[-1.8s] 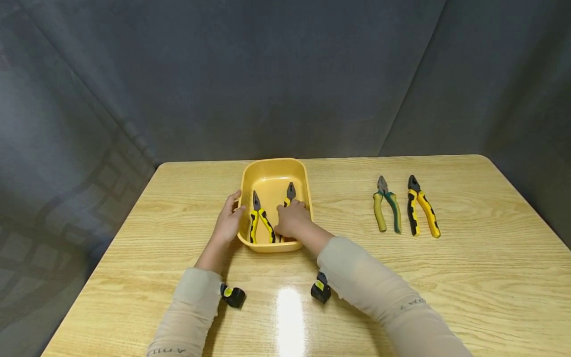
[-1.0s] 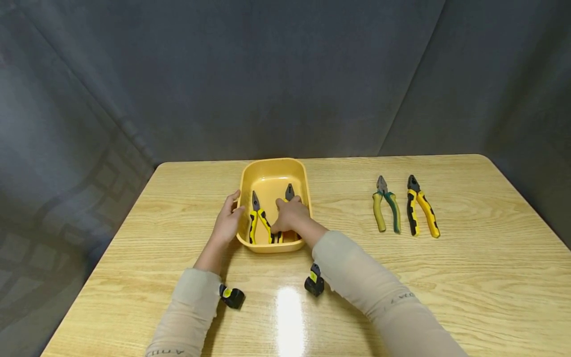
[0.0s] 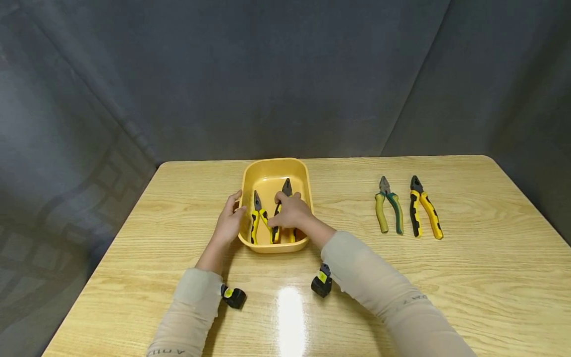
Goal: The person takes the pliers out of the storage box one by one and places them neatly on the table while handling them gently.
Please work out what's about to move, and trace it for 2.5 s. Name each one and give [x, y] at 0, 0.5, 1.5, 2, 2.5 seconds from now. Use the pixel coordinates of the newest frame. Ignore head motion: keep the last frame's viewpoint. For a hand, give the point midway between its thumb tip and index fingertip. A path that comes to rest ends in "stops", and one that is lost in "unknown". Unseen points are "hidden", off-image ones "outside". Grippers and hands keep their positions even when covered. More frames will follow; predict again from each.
yellow and black combination pliers: [285, 208] [284, 206] [292, 200] [298, 198] [306, 200]
right hand: [275, 215] [274, 210] [283, 203] [290, 201] [298, 202]

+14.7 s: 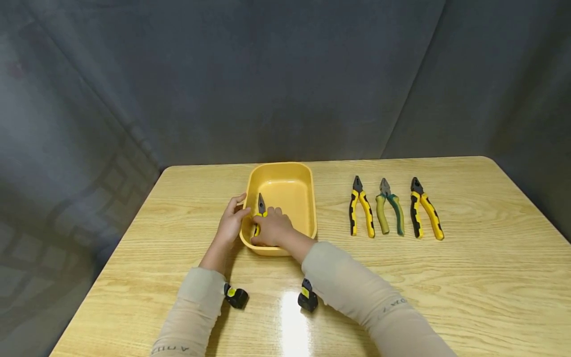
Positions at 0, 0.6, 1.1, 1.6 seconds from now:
yellow and black needle-nose pliers: [264, 219] [267, 219] [272, 220] [277, 211]
right hand: [252, 232] [255, 233] [263, 237] [266, 224]

